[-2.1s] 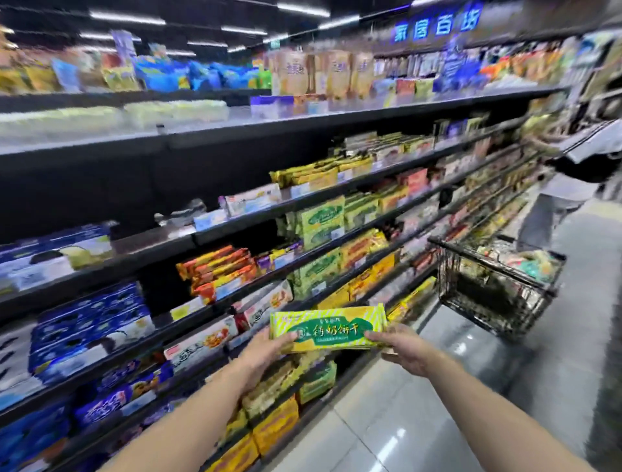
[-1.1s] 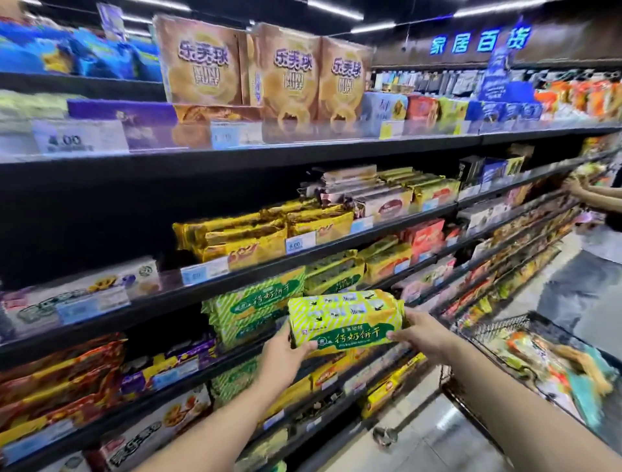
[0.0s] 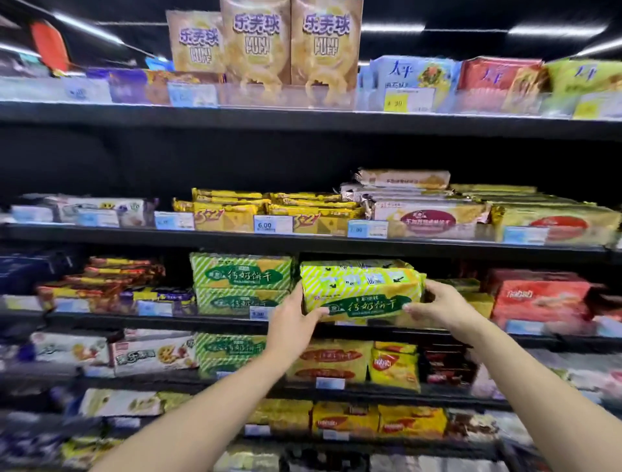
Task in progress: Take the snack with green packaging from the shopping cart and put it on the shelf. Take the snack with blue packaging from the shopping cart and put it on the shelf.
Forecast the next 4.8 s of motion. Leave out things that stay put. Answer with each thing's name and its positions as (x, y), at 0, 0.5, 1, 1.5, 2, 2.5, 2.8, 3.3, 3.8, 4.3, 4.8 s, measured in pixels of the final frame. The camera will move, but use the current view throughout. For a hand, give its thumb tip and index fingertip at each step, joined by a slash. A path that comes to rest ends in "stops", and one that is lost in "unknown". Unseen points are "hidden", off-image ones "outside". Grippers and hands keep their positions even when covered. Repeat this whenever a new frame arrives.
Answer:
green and yellow striped biscuit packs: (362, 291) (361, 281) (355, 277) (347, 274) (352, 274) (352, 274) hidden hidden hidden hidden hidden
left hand: (327, 305)/(304, 281) (327, 284)/(313, 281) (328, 297)/(320, 287) (330, 309)/(323, 293) (343, 324)/(337, 307) outside/(157, 467) outside unknown
right hand: (402, 310)/(402, 296) (394, 293)/(403, 290) (387, 286)/(403, 294) (391, 292)/(395, 291) (391, 320)/(390, 301) (250, 451)/(249, 426) outside outside outside outside outside

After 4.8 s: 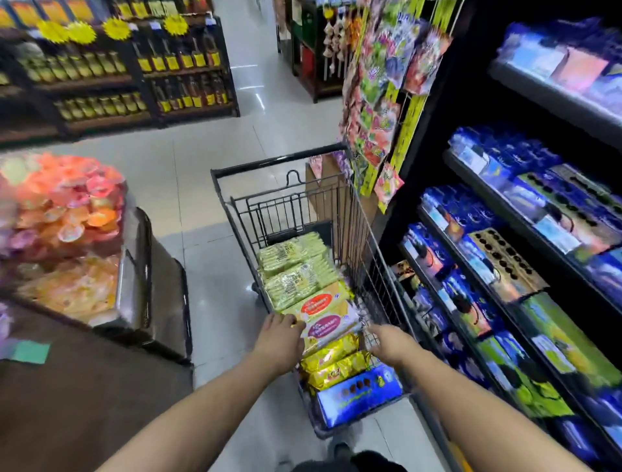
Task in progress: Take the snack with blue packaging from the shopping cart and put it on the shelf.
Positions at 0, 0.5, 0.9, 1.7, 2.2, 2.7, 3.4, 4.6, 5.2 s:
blue Oreo box: (360, 395) (360, 395) (362, 394) (360, 392) (370, 387) (432, 372) outside outside outside
left hand: (301, 337)/(301, 322) (329, 358)/(328, 348) (340, 390)/(341, 367) (335, 384)/(343, 365) (359, 405)/(364, 355) (391, 384)/(390, 331) outside outside outside
right hand: (370, 349)/(366, 331) (375, 360)/(377, 340) (377, 385)/(379, 365) (376, 380)/(373, 356) (376, 377)/(384, 356) (463, 358)/(457, 360) outside outside outside

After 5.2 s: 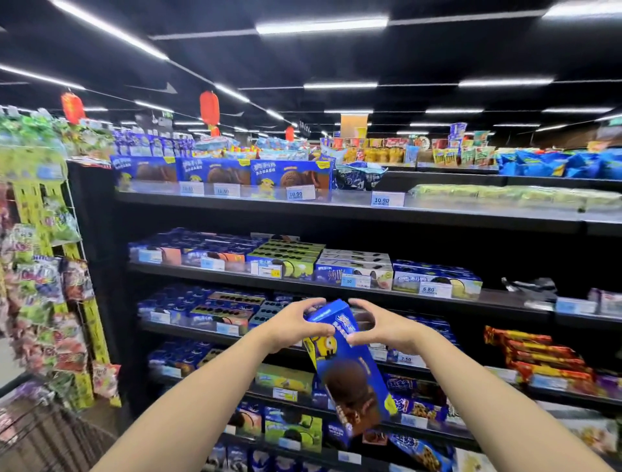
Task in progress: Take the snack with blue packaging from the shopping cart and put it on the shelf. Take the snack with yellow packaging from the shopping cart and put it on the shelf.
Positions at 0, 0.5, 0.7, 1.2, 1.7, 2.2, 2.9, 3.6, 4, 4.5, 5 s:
blue Oreo box: (348, 368) (342, 249) (359, 199) (399, 162) (380, 184) (379, 186) (375, 186) (303, 172) stops
left hand: (334, 330)/(327, 302) (304, 228)/(293, 224) (306, 190)/(302, 186) (313, 168)/(309, 163) (333, 165)/(327, 159) (329, 160)/(329, 160) (328, 161)/(326, 156) (259, 261)/(260, 251) (146, 366)/(146, 357) outside outside
right hand: (345, 340)/(346, 303) (380, 265)/(384, 240) (399, 214)/(405, 188) (429, 161)/(438, 133) (413, 182)/(410, 166) (413, 183)/(407, 167) (400, 182)/(412, 158) (311, 255)/(315, 239) (182, 358)/(183, 342) outside outside

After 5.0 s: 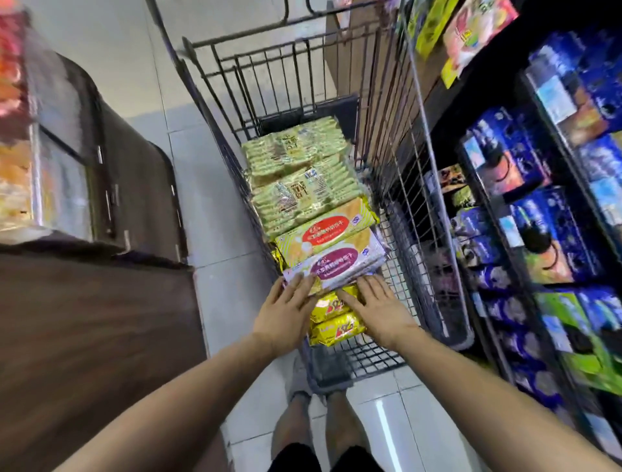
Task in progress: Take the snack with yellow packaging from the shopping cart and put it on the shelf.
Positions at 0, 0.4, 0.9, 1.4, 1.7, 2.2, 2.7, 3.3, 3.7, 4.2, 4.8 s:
yellow 3+2 biscuit packs: (333, 316) (337, 318) (437, 312) outside outside hidden hidden hidden hidden hidden hidden
left hand: (304, 326)/(310, 300) (305, 312)/(314, 289) (399, 261)/(397, 294) outside outside unknown
right hand: (375, 319)/(340, 284) (371, 333)/(344, 285) (465, 357)/(461, 275) outside outside unknown

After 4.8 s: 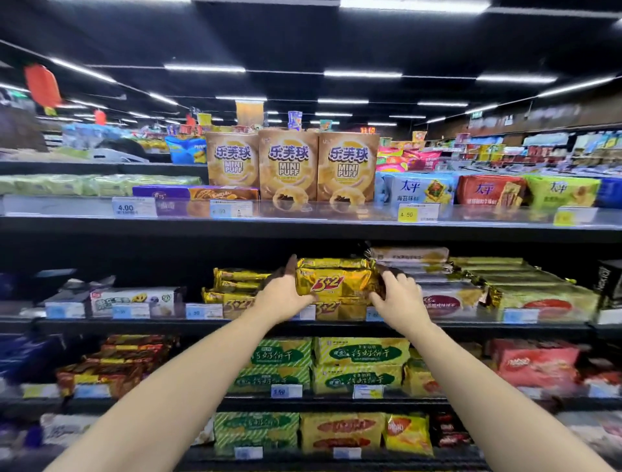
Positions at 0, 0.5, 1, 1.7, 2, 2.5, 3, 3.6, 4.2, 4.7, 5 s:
left hand: (319, 296)/(293, 254) (254, 366)/(251, 342) outside outside outside outside outside outside outside outside outside
right hand: (370, 293)/(382, 284) (308, 343)/(307, 324) outside outside outside outside outside outside outside outside outside

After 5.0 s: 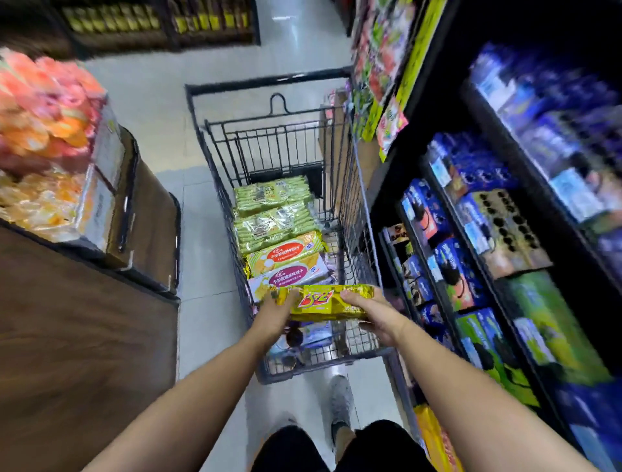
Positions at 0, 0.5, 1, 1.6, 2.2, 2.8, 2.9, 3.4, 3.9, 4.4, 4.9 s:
yellow 3+2 biscuit packs: (324, 302) (433, 422) outside hidden hidden hidden hidden hidden hidden hidden hidden
left hand: (299, 291)/(282, 293) (409, 378)/(400, 382) outside unknown
right hand: (341, 293)/(352, 289) (462, 438)/(452, 438) outside unknown

